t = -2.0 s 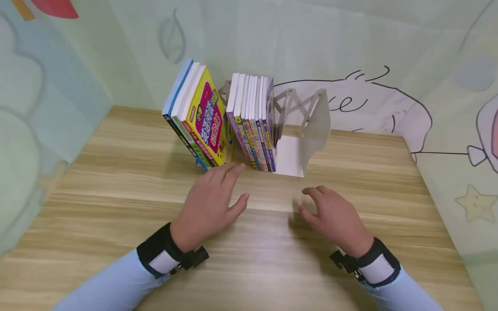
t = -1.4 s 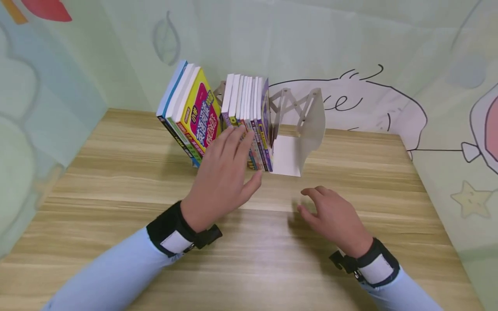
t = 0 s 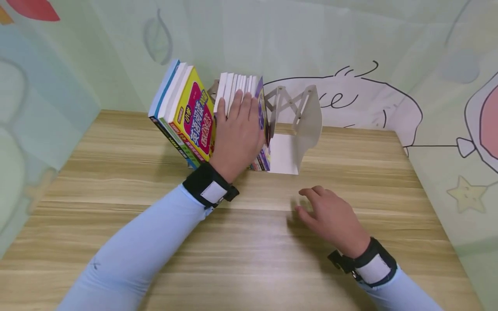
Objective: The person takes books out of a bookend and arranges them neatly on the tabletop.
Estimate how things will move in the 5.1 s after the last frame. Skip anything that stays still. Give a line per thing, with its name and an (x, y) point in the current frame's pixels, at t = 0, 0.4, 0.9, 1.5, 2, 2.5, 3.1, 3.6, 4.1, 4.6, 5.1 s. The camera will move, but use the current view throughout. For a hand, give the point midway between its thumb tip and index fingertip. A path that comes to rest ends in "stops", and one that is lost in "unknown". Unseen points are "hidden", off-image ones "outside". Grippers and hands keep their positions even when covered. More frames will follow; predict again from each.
purple book with yellow cover panel: (261, 112) (262, 117) (266, 112) (274, 112) (275, 112) (272, 118) (265, 121) (265, 123) (258, 126) (247, 129) (249, 144)
left hand: (250, 115) (252, 116) (257, 120) (263, 125) (265, 130) (270, 139) (267, 141) (259, 142) (248, 138) (227, 131) (222, 141)

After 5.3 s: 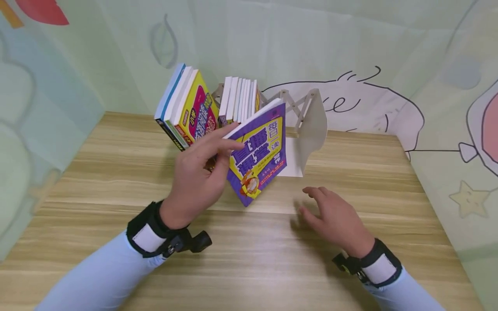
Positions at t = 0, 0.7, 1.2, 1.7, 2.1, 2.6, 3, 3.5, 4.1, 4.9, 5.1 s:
purple book with yellow cover panel: (258, 152) (272, 183) (272, 192) (271, 196) (272, 193) (276, 189) (286, 184) (307, 173) (337, 162) (362, 155) (366, 154)
left hand: (227, 150) (235, 174) (236, 179) (235, 177) (238, 159) (235, 155) (237, 162) (241, 173) (239, 177) (246, 184) (245, 184)
right hand: (292, 198) (288, 189) (286, 197) (288, 206) (293, 203) (297, 198) (304, 194) (321, 185) (348, 176) (369, 171) (373, 169)

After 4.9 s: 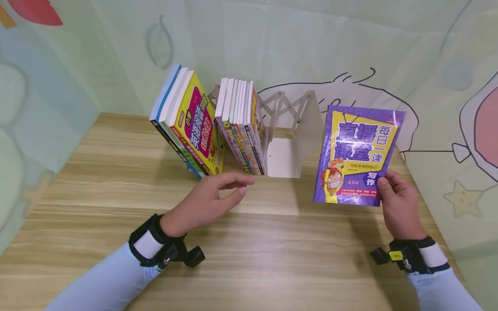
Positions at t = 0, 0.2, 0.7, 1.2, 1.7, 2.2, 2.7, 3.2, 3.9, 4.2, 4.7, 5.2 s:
purple book with yellow cover panel: (358, 155) (361, 155) (365, 156) (354, 164) (347, 172) stops
right hand: (365, 171) (369, 170) (376, 169) (368, 174) (362, 177) (359, 178) (359, 179) (353, 174) (296, 190) (290, 195) (283, 203) (282, 205)

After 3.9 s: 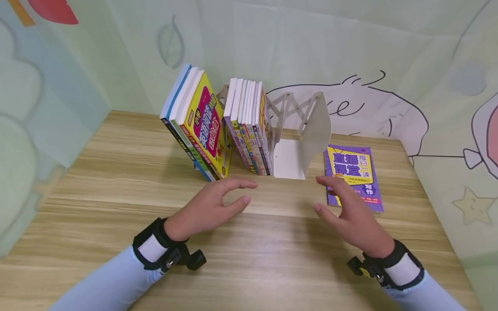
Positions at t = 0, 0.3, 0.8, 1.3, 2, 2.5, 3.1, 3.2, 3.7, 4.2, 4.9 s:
pale lavender book with red title banner: (263, 127) (263, 127) (263, 127) (263, 127) (263, 127) (263, 127) (271, 122) (271, 122) (272, 120) (275, 118) (282, 121)
right hand: (304, 191) (297, 196) (290, 205) (289, 207) stops

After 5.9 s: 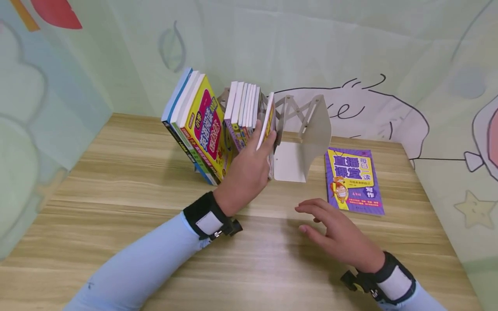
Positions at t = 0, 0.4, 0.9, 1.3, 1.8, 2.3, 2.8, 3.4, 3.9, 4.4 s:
pale lavender book with red title banner: (268, 130) (268, 132) (266, 140) (266, 157) (288, 203) (290, 207) (287, 206) (317, 184) (363, 158) (388, 156)
left hand: (262, 145) (258, 143) (247, 149) (241, 162) (251, 201) (254, 205) (252, 194) (246, 182) (247, 186) unknown
right hand: (287, 218) (288, 217) (291, 216) (297, 208) (298, 200) (299, 211) (307, 210) (331, 199) (370, 181) (396, 175)

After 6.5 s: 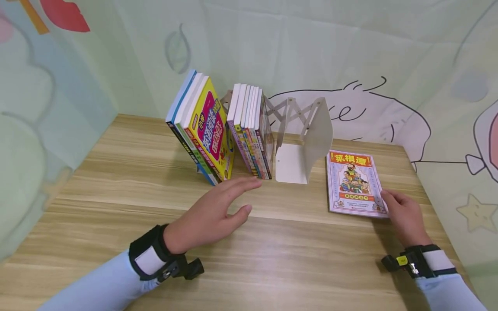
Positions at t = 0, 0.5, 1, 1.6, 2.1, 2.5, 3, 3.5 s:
left hand: (248, 193) (247, 192) (247, 192) (248, 193) (249, 193) (256, 186) (259, 158) (256, 142)
right hand: (373, 189) (370, 186) (334, 187) (299, 202) (290, 207) stops

